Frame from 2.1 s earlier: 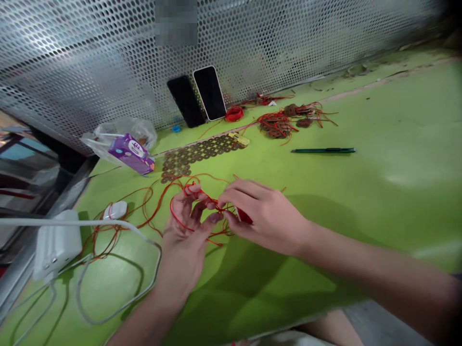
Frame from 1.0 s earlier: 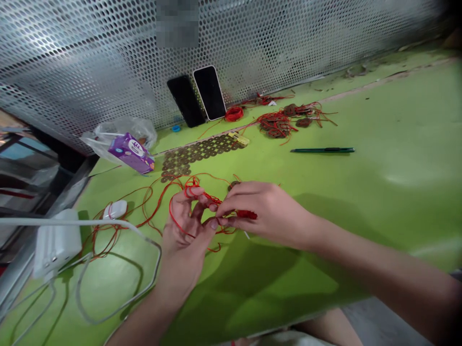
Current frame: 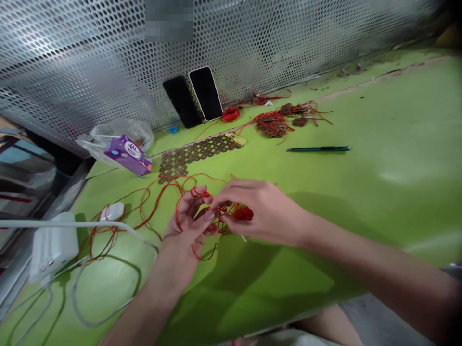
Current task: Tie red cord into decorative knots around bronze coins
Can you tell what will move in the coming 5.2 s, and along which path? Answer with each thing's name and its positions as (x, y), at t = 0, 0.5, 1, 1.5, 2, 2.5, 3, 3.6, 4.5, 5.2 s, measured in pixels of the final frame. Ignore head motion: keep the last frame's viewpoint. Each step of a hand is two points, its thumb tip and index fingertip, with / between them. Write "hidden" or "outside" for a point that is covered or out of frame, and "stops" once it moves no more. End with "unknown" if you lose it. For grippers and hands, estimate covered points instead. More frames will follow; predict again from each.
red cord being knotted: (212, 205) (211, 206) (211, 197) (211, 197) (214, 201) (210, 201) (210, 197) (209, 196) (209, 201) (216, 200)
left hand: (212, 213)/(200, 189) (219, 216)/(214, 196) (193, 214)/(194, 181) (207, 231)/(198, 196) (209, 218)/(198, 188) (207, 209)/(194, 191) (206, 214)/(191, 189) (204, 217)/(184, 181) (215, 208)/(200, 190) (218, 220)/(211, 195)
right hand: (226, 215)/(215, 211) (226, 215)/(221, 218) (234, 199)/(225, 200) (229, 201)/(227, 203) (233, 199)/(226, 195) (225, 211)/(221, 214) (223, 199)/(223, 201) (228, 195)/(225, 196) (222, 204)/(220, 205) (233, 197)/(230, 201)

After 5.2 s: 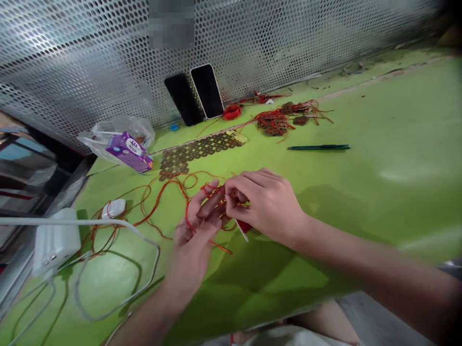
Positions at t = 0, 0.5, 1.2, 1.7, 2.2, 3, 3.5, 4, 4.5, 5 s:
left hand: (219, 215)/(213, 191) (212, 217)/(212, 185) (221, 226)/(220, 195) (215, 221)/(219, 196) (202, 217)/(200, 192) (222, 218)/(208, 201) (227, 218)/(218, 206) (221, 208)/(217, 205) (218, 207)/(220, 207) (218, 211)/(219, 217)
right hand: (234, 194)/(231, 198) (237, 190)/(227, 190) (232, 192)/(228, 197) (235, 193)/(231, 194) (231, 197)/(223, 192) (230, 212)/(229, 209) (230, 221)/(230, 222) (229, 214)/(227, 216) (229, 209)/(223, 208) (227, 208)/(225, 210)

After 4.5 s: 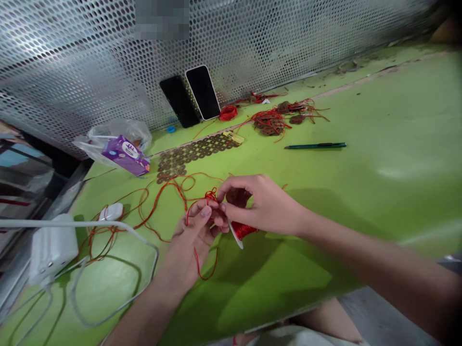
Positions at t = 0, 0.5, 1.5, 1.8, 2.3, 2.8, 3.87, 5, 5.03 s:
red cord being knotted: (211, 198) (212, 201) (189, 191) (195, 188) (204, 165) (178, 169) (215, 184) (179, 173) (179, 172)
white spool of red cord: (243, 228) (243, 228) (255, 211) (266, 164) (282, 139) (297, 175) (298, 127) (321, 108) (320, 108)
left hand: (214, 209)/(216, 210) (214, 214)/(216, 220) (170, 196)/(170, 197) (181, 191)/(181, 194) (187, 164)/(185, 167) (167, 175)/(163, 172) (203, 195)/(191, 189) (166, 179)/(158, 178) (165, 179)/(158, 178)
right hand: (227, 211)/(220, 210) (225, 210)/(222, 212) (267, 212)/(246, 197) (278, 170)/(279, 155) (287, 142)/(292, 132) (296, 155)/(282, 159) (301, 124)/(313, 115) (339, 93)/(331, 103) (338, 94)/(334, 102)

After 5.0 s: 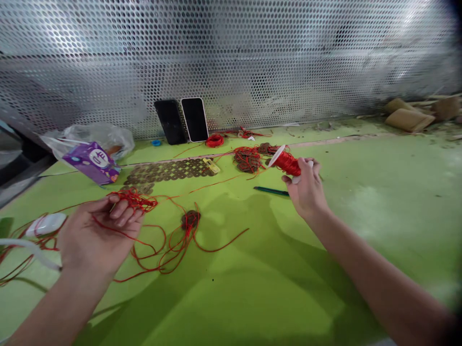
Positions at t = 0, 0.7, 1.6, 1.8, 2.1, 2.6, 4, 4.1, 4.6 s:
red cord being knotted: (136, 200) (119, 200) (123, 201) (123, 201) (123, 201) (126, 201) hidden hidden hidden
white spool of red cord: (288, 163) (298, 172) (307, 184) (308, 184) (300, 174) (290, 169) (314, 171) (325, 168) (339, 166)
dark green pen: (274, 191) (274, 191) (282, 193) stops
left hand: (116, 206)/(107, 205) (95, 208)/(90, 204) (98, 209)/(93, 206) stops
right hand: (301, 157)/(300, 161) (303, 156)/(297, 150) (298, 170)/(299, 165) (301, 170)/(305, 172) (320, 168)/(307, 165) (311, 170)/(305, 163) (317, 161)/(322, 163) (326, 162)/(325, 159) (348, 162)/(337, 158)

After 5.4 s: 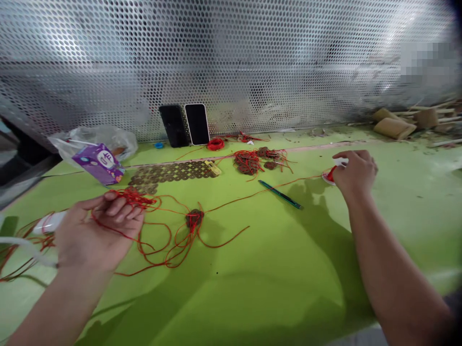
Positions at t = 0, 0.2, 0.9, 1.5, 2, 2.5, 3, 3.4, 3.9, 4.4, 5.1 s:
red cord being knotted: (136, 199) (152, 202) (176, 222) (188, 221) (185, 218) (173, 218) (183, 221) (183, 221) (183, 222) (187, 225) (182, 220)
left hand: (112, 207)/(105, 204) (130, 205)/(128, 202) (160, 217)/(164, 207) (184, 236)/(189, 214) (172, 230)/(178, 210) (172, 222)/(166, 205) (186, 224)/(175, 212) (185, 226)/(172, 217) (181, 225)/(168, 211) (191, 236)/(188, 214) (170, 227)/(166, 201)
right hand: (342, 167)/(334, 158) (297, 169)/(290, 163) (196, 227)/(192, 232) (210, 215)/(208, 221) (213, 221)/(212, 231) (209, 216)/(205, 235) (198, 228)/(194, 228) (195, 229)/(190, 229) (197, 233)/(196, 241) (211, 208)/(205, 227) (201, 224)/(204, 247)

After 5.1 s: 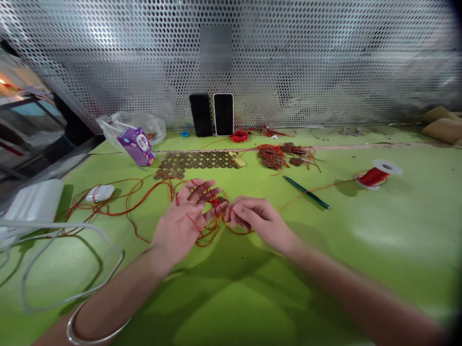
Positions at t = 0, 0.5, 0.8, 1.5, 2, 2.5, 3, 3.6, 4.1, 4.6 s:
red cord being knotted: (214, 201) (217, 202) (212, 199) (223, 206) (226, 208) (223, 206) (224, 208) (232, 212) (231, 205) (229, 206)
left hand: (204, 206)/(201, 182) (202, 207)/(202, 183) (199, 207)/(199, 181) (224, 227)/(226, 196) (218, 222)/(228, 202) (217, 217)/(227, 191) (237, 231)/(246, 216) (215, 217)/(237, 200) (220, 219)/(233, 197) (233, 230)/(240, 202)
right hand: (233, 207)/(233, 229) (242, 193)/(240, 211) (230, 222)/(242, 240) (241, 198)/(247, 213) (243, 198)/(249, 213) (240, 210)/(240, 217) (245, 199)/(248, 211) (246, 205)/(242, 207) stops

